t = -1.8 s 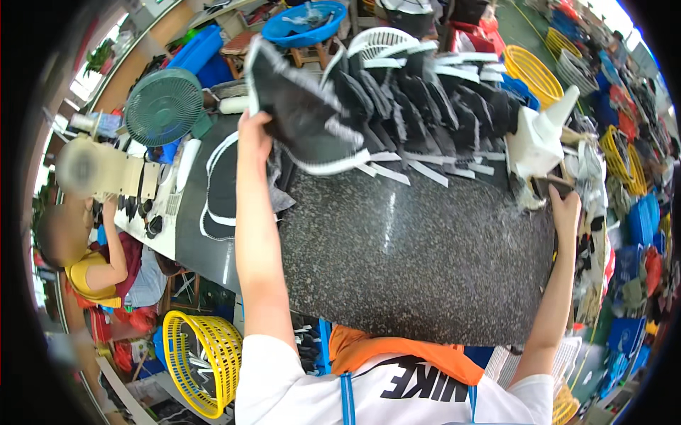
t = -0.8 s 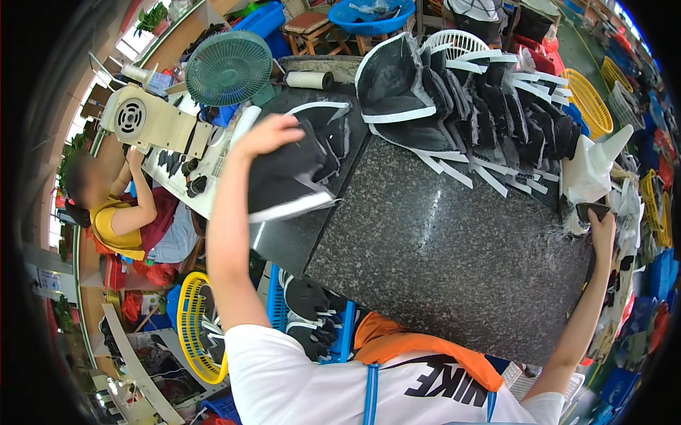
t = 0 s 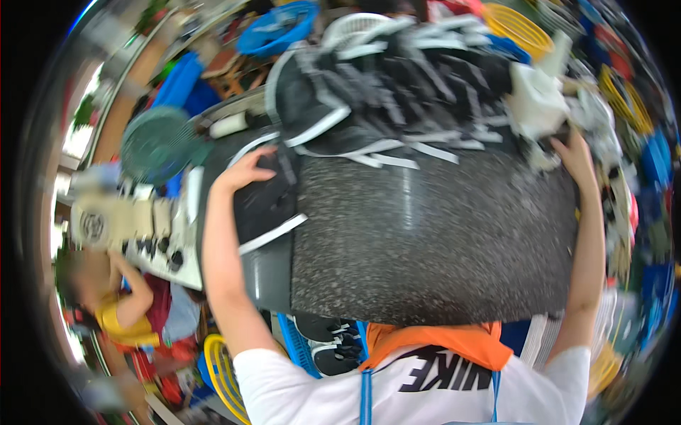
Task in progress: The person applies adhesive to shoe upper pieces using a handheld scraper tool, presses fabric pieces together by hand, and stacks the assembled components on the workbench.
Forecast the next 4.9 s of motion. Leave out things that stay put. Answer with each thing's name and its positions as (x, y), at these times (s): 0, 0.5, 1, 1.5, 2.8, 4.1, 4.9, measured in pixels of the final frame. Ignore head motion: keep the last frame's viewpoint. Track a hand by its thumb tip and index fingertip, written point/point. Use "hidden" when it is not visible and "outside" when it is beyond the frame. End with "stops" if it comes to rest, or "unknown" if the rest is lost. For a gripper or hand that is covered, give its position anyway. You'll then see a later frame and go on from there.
dark flat glue scraper: (557, 138) (543, 134) (559, 159) (525, 184) (541, 140) (547, 137) (467, 277)
black shoe upper with white trim: (264, 200) (436, 254) (467, 216) (470, 218) (476, 220) (465, 221) (471, 217)
left hand: (267, 182)/(269, 163) (461, 230)/(464, 211) (491, 259)/(507, 222) (489, 258)/(499, 221) (487, 256)/(486, 219) (425, 240)/(403, 196) (427, 209)/(421, 187)
right hand: (547, 136)/(557, 137) (542, 137)/(548, 136) (552, 162)/(549, 151) (524, 186)/(520, 171) (546, 144)/(544, 133) (549, 138)/(556, 136) (479, 283)/(472, 267)

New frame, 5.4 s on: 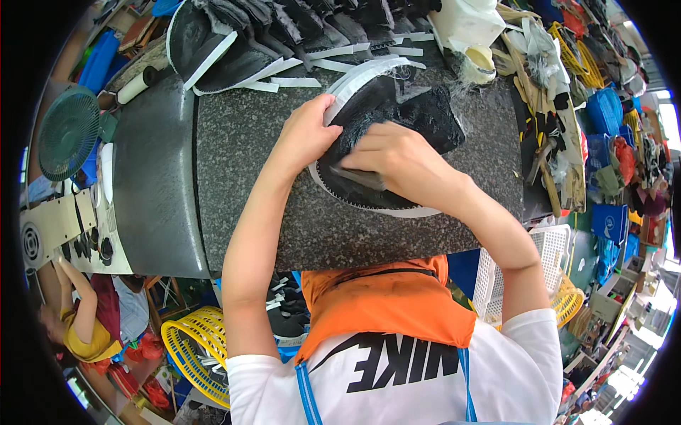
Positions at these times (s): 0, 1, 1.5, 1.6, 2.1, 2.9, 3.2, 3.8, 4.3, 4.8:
dark flat glue scraper: (360, 176) (499, 68) (474, 90) (457, 87) (470, 140) (478, 57) (441, 93) (425, 139) (462, 89) (425, 167)
black shoe upper with white trim: (383, 136) (217, 101) (201, 68) stops
black shoe upper with white trim: hidden (381, 139) (368, 133) (372, 129) (366, 133) (381, 128) (372, 137) (377, 137) (383, 128) (384, 130)
left hand: (337, 126)/(332, 106) (166, 103)/(161, 82) (412, 170)/(428, 135) (414, 169)/(428, 134) (408, 162)/(416, 126) (408, 149)/(410, 113) (342, 197)/(333, 169) (310, 172)/(304, 143) (330, 129)/(323, 89) (331, 130)/(326, 92)
right hand: (373, 180)/(352, 170) (497, 63)/(508, 73) (476, 87)/(470, 78) (458, 90)/(452, 82) (468, 141)/(464, 128) (482, 65)/(480, 51) (436, 100)/(431, 88) (437, 129)/(425, 118) (471, 86)/(465, 77) (422, 180)/(410, 153)

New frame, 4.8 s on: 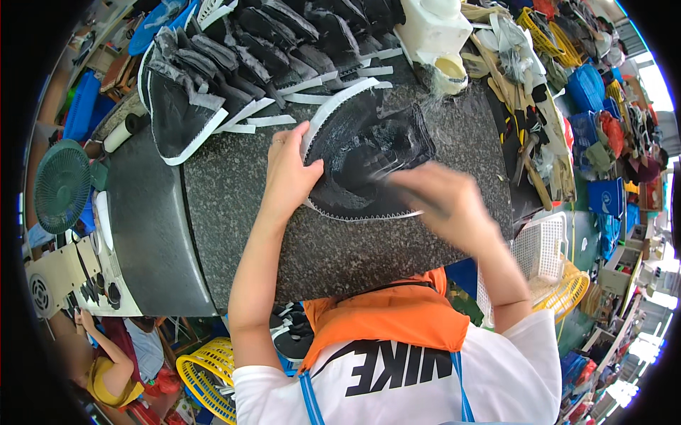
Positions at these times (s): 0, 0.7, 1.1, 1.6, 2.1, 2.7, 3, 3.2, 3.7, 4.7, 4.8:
dark flat glue scraper: (410, 191) (345, 190) (379, 86) (472, 71) (468, 108) (472, 144) (463, 119) (440, 120) (455, 67) (460, 66) (474, 71)
black shoe upper with white trim: (367, 154) (360, 156) (369, 151) (253, 201) (178, 129) stops
black shoe upper with white trim: hidden hidden hidden (369, 150) (369, 150) (357, 149) (356, 151) (355, 152) (367, 147) (371, 151) (365, 152)
left hand: (315, 161)/(305, 123) (311, 153)/(313, 124) (317, 148)/(318, 121) (185, 167)/(187, 157) (149, 97)/(125, 99) (379, 200)/(391, 162) (377, 204)/(389, 167) (380, 207)/(386, 168) (377, 187)/(379, 158) (336, 175)/(290, 132) (306, 158)/(283, 134)
right hand: (408, 204)/(393, 180) (359, 186)/(346, 186) (382, 91)/(380, 83) (471, 73)/(477, 68) (470, 107)/(463, 100) (467, 152)/(464, 142) (460, 125)/(457, 112) (437, 122)/(438, 103) (461, 68)/(461, 56) (464, 68)/(461, 59) (474, 67)/(474, 59)

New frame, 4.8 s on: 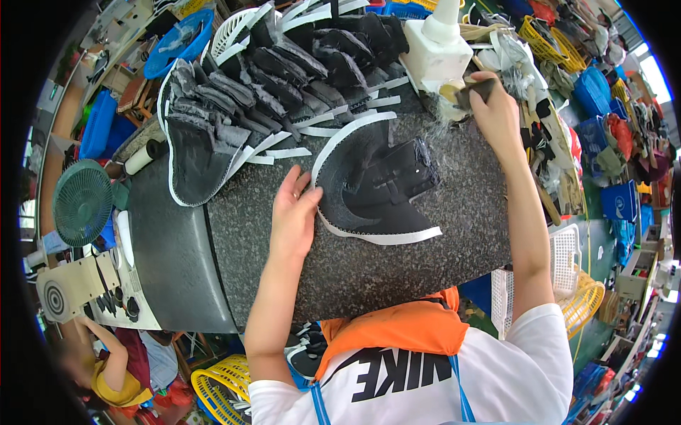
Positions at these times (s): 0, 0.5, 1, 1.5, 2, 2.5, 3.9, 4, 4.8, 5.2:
dark flat glue scraper: (473, 95) (435, 196) (409, 237) (441, 90) (475, 80) hidden hidden hidden (470, 88) (470, 88)
black shoe upper with white trim: (376, 181) (372, 180) (367, 181) (364, 187) (178, 174) (178, 182) stops
black shoe upper with white trim: hidden hidden hidden hidden hidden hidden (283, 313) (282, 314) (247, 378) (255, 221)
stack of black shoe uppers: hidden hidden hidden hidden hidden (275, 321) (276, 310) (275, 311) (248, 360) (256, 252)
blue rectangular plastic basket: (303, 351) (303, 351) (303, 351) (303, 351) (303, 351) (295, 335) (304, 342) stops
left hand: (320, 190)/(297, 166) (324, 190)/(323, 155) (323, 189)/(328, 155) (319, 205)/(315, 170) (175, 207)/(160, 205) (262, 359)/(258, 362) (296, 311)/(296, 301) (295, 314)/(296, 304) (241, 381)/(220, 364) (246, 196)/(235, 166)
right hand: (473, 91)/(473, 82) (443, 202)/(428, 189) (409, 242)/(392, 231) (436, 96)/(441, 88) (472, 79)/(478, 78) (418, 113)/(419, 90) (298, 307)/(266, 299) (296, 307)/(265, 299) (281, 311)/(264, 294) (332, 196)/(322, 172)

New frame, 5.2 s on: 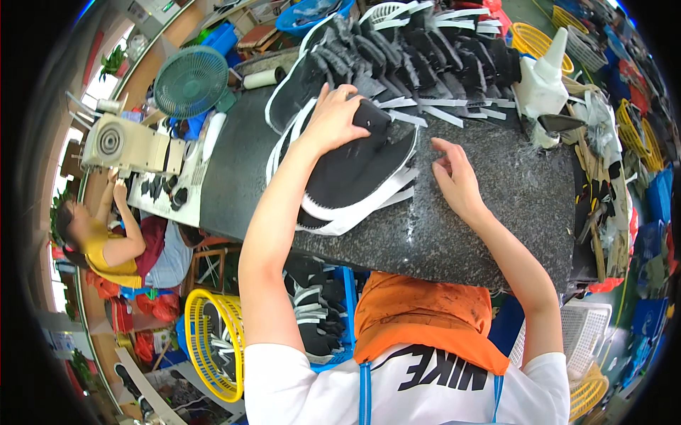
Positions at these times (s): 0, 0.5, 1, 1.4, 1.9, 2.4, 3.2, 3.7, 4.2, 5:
dark flat glue scraper: (560, 123) (560, 123) (560, 123) (560, 123) (563, 140) (533, 167) (540, 172) (573, 130) (526, 164) (483, 129)
black shoe upper with white trim: (356, 159) (280, 197) (331, 195) (475, 198) (470, 186) stops
stack of black shoe uppers: (346, 183) (351, 168) stops
left hand: (360, 135)/(361, 107) (266, 164)/(272, 135) (311, 166)/(316, 141) (495, 157)/(506, 145) (505, 221)/(511, 196) (502, 220)/(506, 193) (503, 218)/(500, 192) (504, 217)/(498, 189) (503, 214)/(497, 190) (446, 249)/(451, 235)
right hand: (432, 165)/(432, 142) (376, 129)/(379, 117) (345, 165)/(347, 129) (519, 166)/(527, 162) (561, 130)/(558, 134) (530, 171)/(528, 161) (543, 176)/(543, 169) (572, 131)/(573, 116) (524, 168)/(522, 158) (475, 138)/(475, 129)

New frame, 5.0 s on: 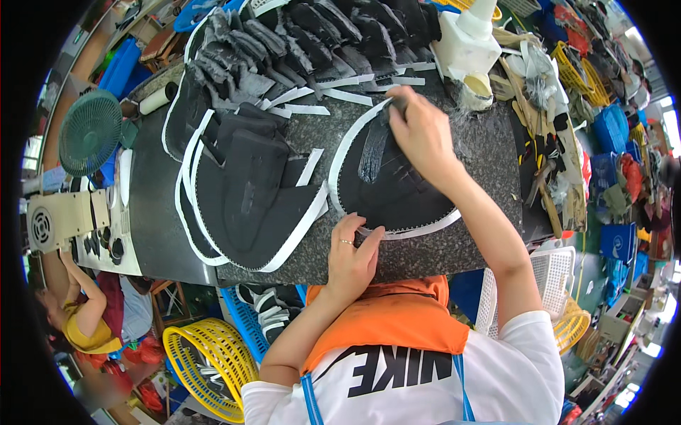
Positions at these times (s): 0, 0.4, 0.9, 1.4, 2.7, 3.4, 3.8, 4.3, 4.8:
dark flat glue scraper: (396, 107) (449, 135) (424, 120) (479, 147) (501, 96) (511, 100) (464, 106) (472, 149) (500, 119)
black shoe upper with white trim: (392, 175) (394, 176) (399, 172) (399, 172) (201, 80) (167, 74) stops
black shoe upper with white trim: hidden hidden hidden hidden (405, 179) (391, 179) (385, 185) (377, 184) (373, 181)
left hand: (378, 243)/(379, 231) (370, 237)/(324, 192) (349, 193)/(334, 159) (348, 195)/(337, 163) (165, 146)/(140, 119) (423, 215)/(427, 176) (425, 211)/(423, 178) (416, 210)/(418, 178) (412, 207)/(413, 176)
right hand: (388, 119)/(386, 109) (448, 138)/(442, 126) (424, 116)/(418, 108) (470, 168)/(461, 148) (502, 96)/(510, 102) (504, 101)/(501, 90) (449, 116)/(445, 108) (460, 156)/(453, 147) (481, 116)/(479, 104)

